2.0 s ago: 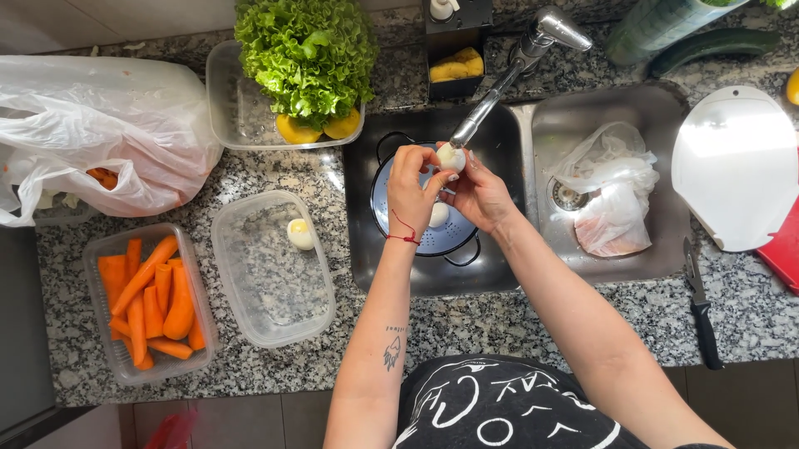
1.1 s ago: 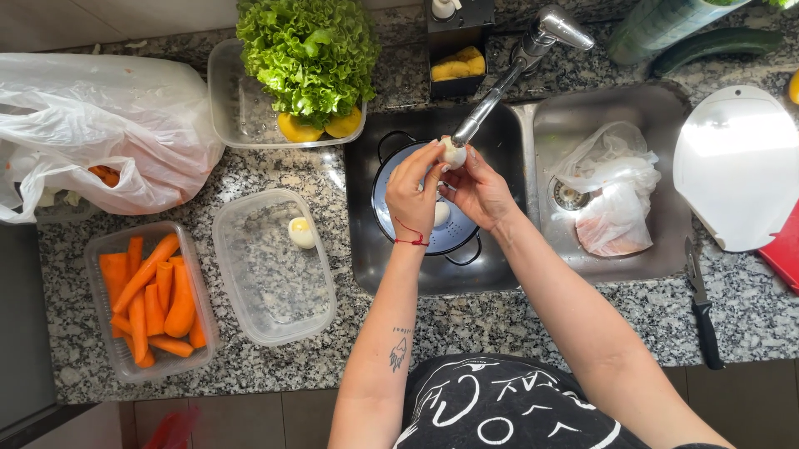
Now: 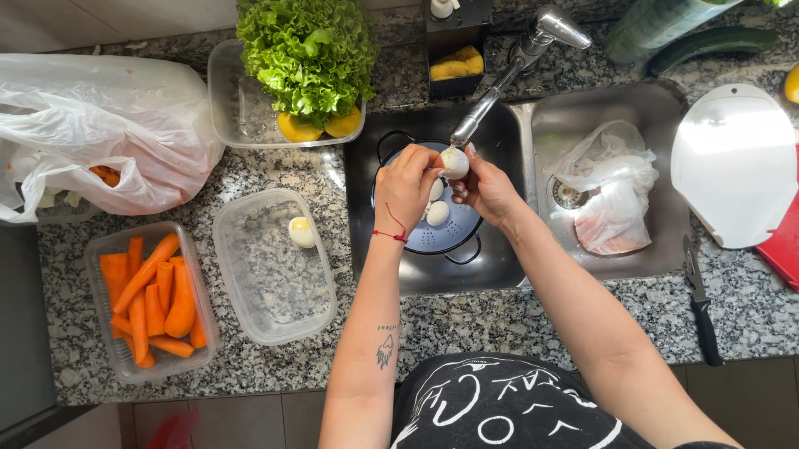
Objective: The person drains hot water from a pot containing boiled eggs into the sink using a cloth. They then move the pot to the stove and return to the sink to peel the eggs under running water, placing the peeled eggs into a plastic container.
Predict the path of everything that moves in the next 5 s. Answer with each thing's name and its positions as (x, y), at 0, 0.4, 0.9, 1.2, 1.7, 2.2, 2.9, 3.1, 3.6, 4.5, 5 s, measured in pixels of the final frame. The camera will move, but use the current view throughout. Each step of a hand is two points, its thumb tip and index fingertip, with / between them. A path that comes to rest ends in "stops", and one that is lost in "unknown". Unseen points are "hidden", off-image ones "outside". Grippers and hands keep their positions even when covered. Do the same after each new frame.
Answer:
left hand: (444, 167)/(439, 169) (448, 169)/(440, 172) (446, 166)/(434, 145) (451, 165)/(439, 152) (455, 164)/(444, 146) (444, 154)/(434, 148) (448, 169)/(447, 140) (455, 164)/(451, 135) (455, 159)/(452, 133) (452, 167)/(450, 140) (445, 167)/(443, 153)
right hand: (470, 144)/(448, 168) (473, 140)/(447, 161) (466, 152)/(458, 147) (467, 158)/(465, 144) (462, 169)/(468, 139) (457, 158)/(462, 136) (479, 142)/(461, 142) (480, 137)/(462, 141) (459, 162)/(467, 140) (466, 161)/(461, 144) (467, 150)/(466, 134)

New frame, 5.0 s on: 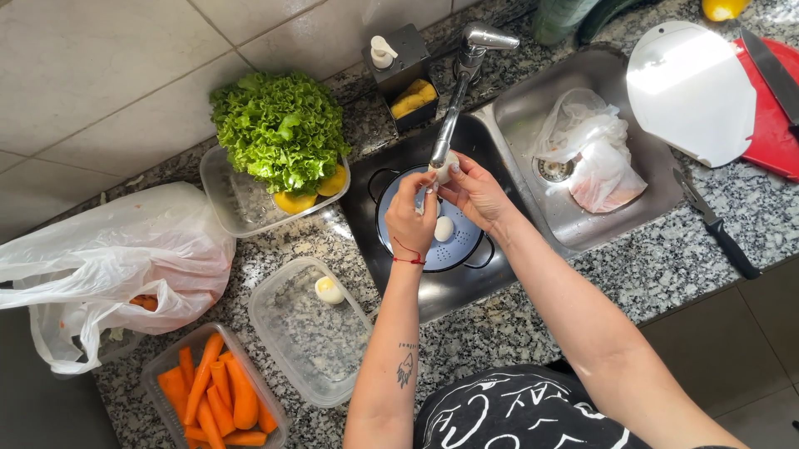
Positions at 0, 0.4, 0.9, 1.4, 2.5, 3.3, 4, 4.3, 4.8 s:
white boiled egg: (443, 168) (437, 174) (440, 174) (440, 173) (438, 173) (448, 172) (445, 171) (447, 171) (464, 176)
left hand: (434, 189)/(429, 178) (431, 179)/(426, 167) (436, 180)/(425, 165) (444, 181)/(424, 169) (431, 176)/(414, 173) (447, 177)/(432, 172) (442, 176)/(425, 168) (441, 182)/(431, 157) (473, 196)/(451, 168)
right hand: (449, 167)/(442, 153) (445, 174)/(439, 162) (445, 176)/(441, 156) (446, 181)/(444, 157) (445, 177)/(442, 153) (451, 179)/(448, 154) (449, 181)/(445, 155) (451, 171)/(446, 155) (470, 175)/(470, 162)

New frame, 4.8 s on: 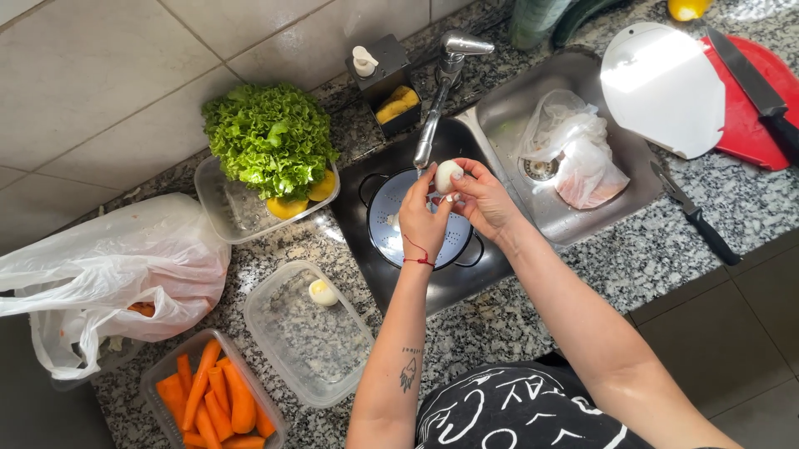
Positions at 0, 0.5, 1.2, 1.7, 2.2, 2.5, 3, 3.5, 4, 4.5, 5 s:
white boiled egg: (448, 176) (496, 194) (505, 203) (509, 192) (503, 191) (515, 194) (534, 192) (453, 174) (440, 176) (503, 189) (481, 243)
left hand: (457, 195)/(435, 169) (478, 192)/(480, 177) (484, 187)/(485, 169) (491, 188)/(490, 168) (475, 188)/(486, 169) (475, 184)/(487, 165) (437, 213)/(429, 174) (427, 181)/(420, 175) (419, 172)/(423, 172) (431, 203)/(425, 174) (483, 257)/(474, 220)
right hand: (454, 175)/(453, 163) (492, 187)/(492, 173) (496, 201)/(502, 179) (510, 195)/(523, 173) (498, 192)/(506, 177) (495, 192)/(504, 174) (533, 188)/(524, 165) (451, 187)/(454, 155) (429, 200)/(435, 158) (485, 208)/(497, 168) (465, 251)/(473, 219)

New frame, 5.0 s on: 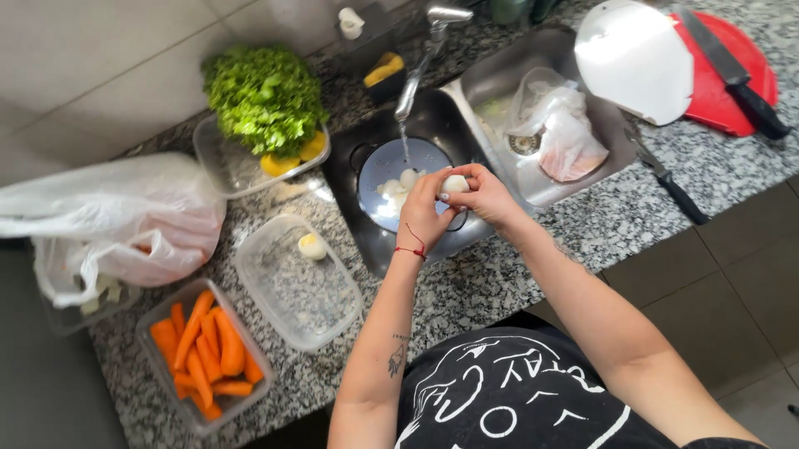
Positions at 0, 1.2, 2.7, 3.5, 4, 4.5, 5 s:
white boiled egg: (454, 187) (289, 240) stops
white boiled egg: hidden (418, 192) (478, 122) (472, 130) (437, 142) (450, 153) (458, 174)
left hand: (459, 208)/(451, 172) (287, 253)/(261, 247) (419, 168)/(417, 161) (411, 142)/(411, 144) (430, 140)/(432, 133) (444, 163)/(438, 136) (446, 175)/(448, 152)
right hand: (442, 200)/(452, 174) (413, 207)/(414, 191) (480, 124)/(477, 112) (474, 143)/(469, 121) (439, 162)/(441, 121) (452, 168)/(458, 135) (458, 191)/(468, 154)

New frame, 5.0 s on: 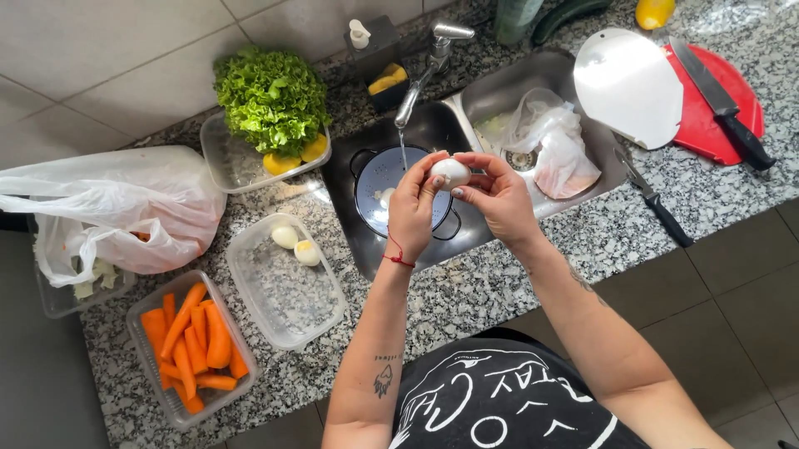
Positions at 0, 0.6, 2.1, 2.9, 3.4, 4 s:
white boiled egg: (449, 175) (446, 172) (408, 140) (416, 136) (415, 146) (416, 144)
left hand: (437, 174)/(441, 153) (429, 171)/(435, 150) (407, 141)/(396, 130) (400, 144)/(397, 143) (414, 145)/(401, 134) (411, 143)/(400, 135)
right hand: (448, 190)/(460, 156) (450, 179)/(455, 152) (408, 154)/(414, 129) (427, 132)/(418, 128) (425, 139)/(414, 142) (424, 129)/(406, 146)

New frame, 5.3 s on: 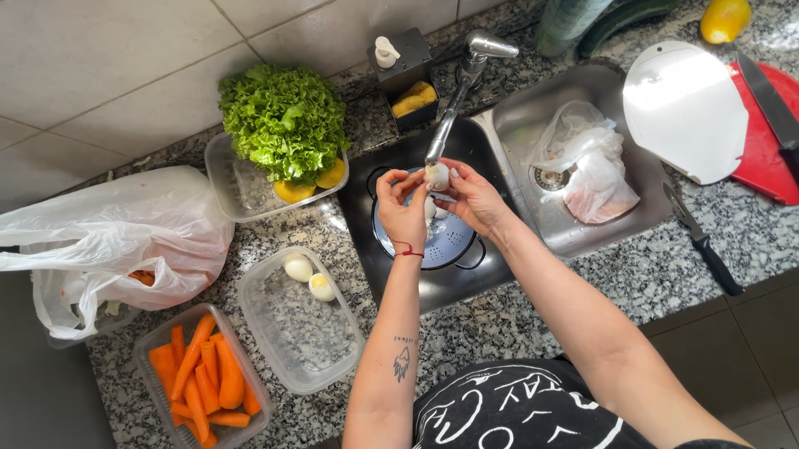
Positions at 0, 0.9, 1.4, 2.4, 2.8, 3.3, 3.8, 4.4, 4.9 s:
left hand: (432, 183)/(406, 177) (442, 186)/(423, 178) (441, 186)/(421, 183) (425, 179)/(419, 167) (431, 184)/(425, 182) (420, 184)/(418, 186) (426, 183)/(405, 179) (430, 183)/(417, 173) (421, 182)/(417, 181)

